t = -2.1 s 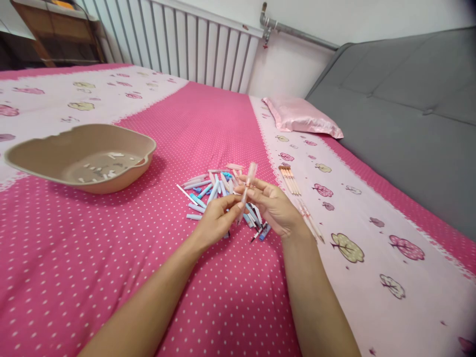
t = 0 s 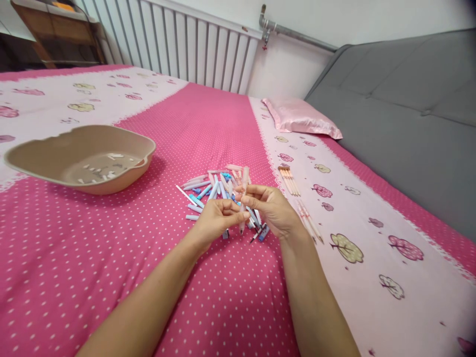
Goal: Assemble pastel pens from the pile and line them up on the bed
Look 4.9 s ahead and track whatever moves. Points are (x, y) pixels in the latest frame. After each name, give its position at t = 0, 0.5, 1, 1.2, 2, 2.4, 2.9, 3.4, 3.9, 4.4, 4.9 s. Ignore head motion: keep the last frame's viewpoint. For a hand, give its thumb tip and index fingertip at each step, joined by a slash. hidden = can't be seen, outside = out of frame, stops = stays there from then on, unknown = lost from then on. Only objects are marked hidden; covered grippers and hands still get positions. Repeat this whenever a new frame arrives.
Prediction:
pink pen: (244, 198) (242, 198) (246, 195) (238, 190) (228, 176) (298, 192) (309, 213) (306, 213) (306, 212) (308, 213) (308, 215)
left hand: (257, 215)/(245, 223) (255, 217)/(237, 219) (254, 206)/(251, 208) (247, 202)/(242, 201) (228, 189)/(227, 181) (172, 233)/(168, 214) (123, 262)/(113, 235) (120, 260)/(113, 237) (118, 261)/(112, 238) (118, 261)/(114, 240) (114, 261)/(112, 241)
right hand: (240, 200)/(237, 190) (236, 200)/(234, 191) (244, 191)/(238, 188) (239, 191)/(236, 183) (233, 199)/(231, 199) (305, 210)/(301, 207) (325, 227)/(328, 224) (325, 232)/(318, 228) (325, 231)/(317, 228) (335, 236)/(322, 233) (311, 238)/(322, 225)

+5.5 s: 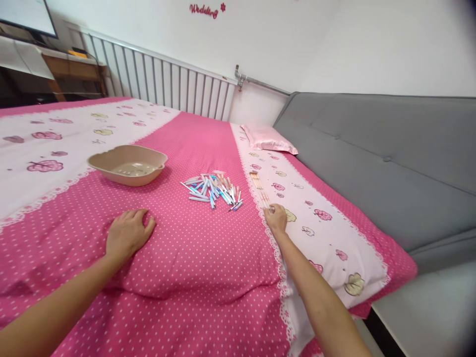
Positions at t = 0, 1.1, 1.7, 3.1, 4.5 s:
left hand: (153, 217)/(147, 212) (153, 226)/(147, 213) (153, 232)/(147, 216) stops
right hand: (266, 208)/(269, 206) (288, 245)/(299, 239) unknown

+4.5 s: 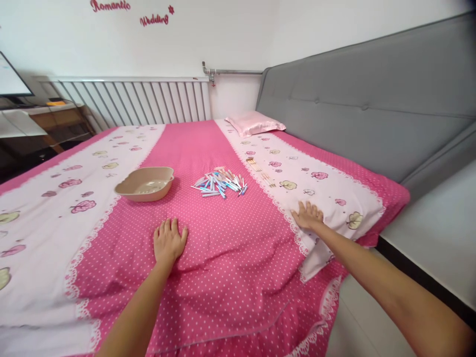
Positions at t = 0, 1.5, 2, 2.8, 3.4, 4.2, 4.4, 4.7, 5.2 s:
pale pink pen barrel: hidden hidden hidden hidden (220, 166) (200, 180) (196, 183) (208, 166) (218, 167)
white pen refill: hidden (198, 191) (198, 191) (198, 191) (198, 191) (201, 183) (201, 181) (217, 164) (225, 163)
left hand: (185, 228)/(175, 219) (228, 185)/(222, 179) (222, 180)/(219, 175) (188, 173)/(191, 174) (225, 166)/(228, 168) (202, 188)/(199, 194) (199, 183)/(198, 189) (215, 164)/(213, 172) (225, 163)/(224, 167)
right hand: (292, 209)/(301, 202) (228, 181)/(230, 175) (230, 174)/(232, 170) (217, 169)/(220, 169) (221, 168)/(224, 169) (224, 168)/(224, 168) (226, 167)/(226, 167) (224, 168)/(224, 166) (225, 167)/(225, 160)

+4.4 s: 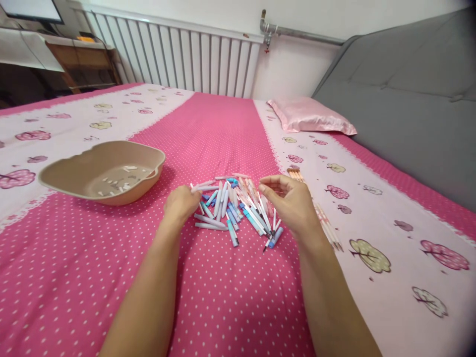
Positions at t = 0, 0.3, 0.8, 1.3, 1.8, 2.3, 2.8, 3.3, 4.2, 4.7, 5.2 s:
pale pink pen barrel: (195, 190) (220, 175) (242, 184) (268, 197) (268, 196) (265, 197) (258, 195) (224, 164) (220, 162) stops
white pen refill: (205, 189) (242, 176) (263, 179) (317, 157) (309, 160) (285, 166) (263, 174) (222, 146) (216, 142) stops
left hand: (200, 192)/(196, 201) (236, 175)/(228, 190) (263, 184)/(255, 186) (273, 199)/(274, 211) (273, 198)/(275, 206) (272, 196)/(272, 206) (270, 189)/(272, 197) (234, 165)/(235, 169) (230, 163)/(230, 170) stops
right hand: (260, 185)/(260, 183) (255, 188)/(255, 182) (260, 189)/(262, 171) (309, 164)/(357, 126) (306, 170)/(350, 119) (284, 178)/(295, 137) (277, 182)/(263, 150) (277, 196)/(275, 187) (260, 204)/(259, 197) (273, 201)/(266, 191) (265, 201)/(260, 191)

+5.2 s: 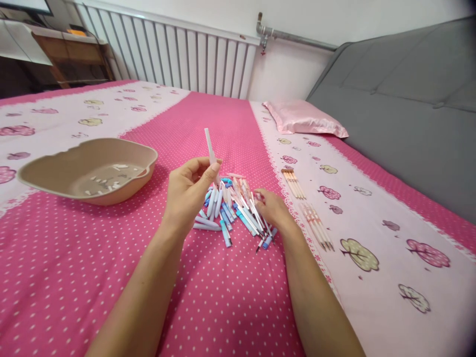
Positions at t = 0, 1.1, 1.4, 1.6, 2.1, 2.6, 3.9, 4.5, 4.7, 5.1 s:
pale pink pen barrel: (213, 161) (214, 161) (214, 161) (215, 162) (229, 178) (251, 200) (253, 196) stops
white pen refill: (208, 142) (210, 142) (210, 142) (212, 143) (231, 161) (261, 185) (258, 183) (257, 184) (257, 185) hidden
translucent pink pen top with clip: hidden hidden (246, 198) (248, 195) (266, 167) (291, 151) (270, 159) (268, 160) stops
left hand: (223, 163)/(223, 168) (224, 165)/(222, 171) (224, 165)/(223, 168) (225, 166)/(224, 167) (237, 181)/(236, 183) (255, 203)/(254, 209) (258, 199)/(256, 206) (256, 199)/(256, 207) (257, 198)/(256, 209) (257, 199)/(252, 212)
right hand: (258, 201)/(254, 191) (241, 203)/(238, 201) (242, 204)/(244, 204) (247, 200)/(245, 194) (260, 177)/(258, 176) (277, 169)/(275, 165) (258, 175)/(261, 173) (258, 179)/(259, 174) stops

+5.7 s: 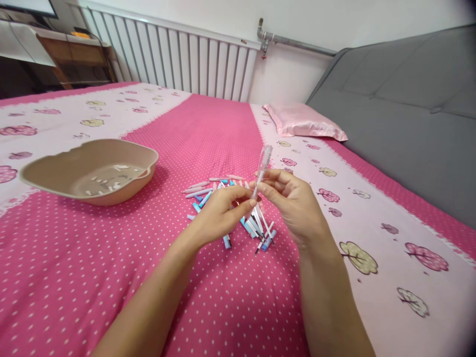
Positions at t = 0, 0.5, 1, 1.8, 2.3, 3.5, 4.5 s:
right hand: (256, 183)/(259, 176) (254, 187)/(261, 174) (251, 189)/(255, 170) (251, 193)/(259, 174) (261, 182)/(256, 167) (255, 184)/(255, 170) (252, 186)/(258, 171)

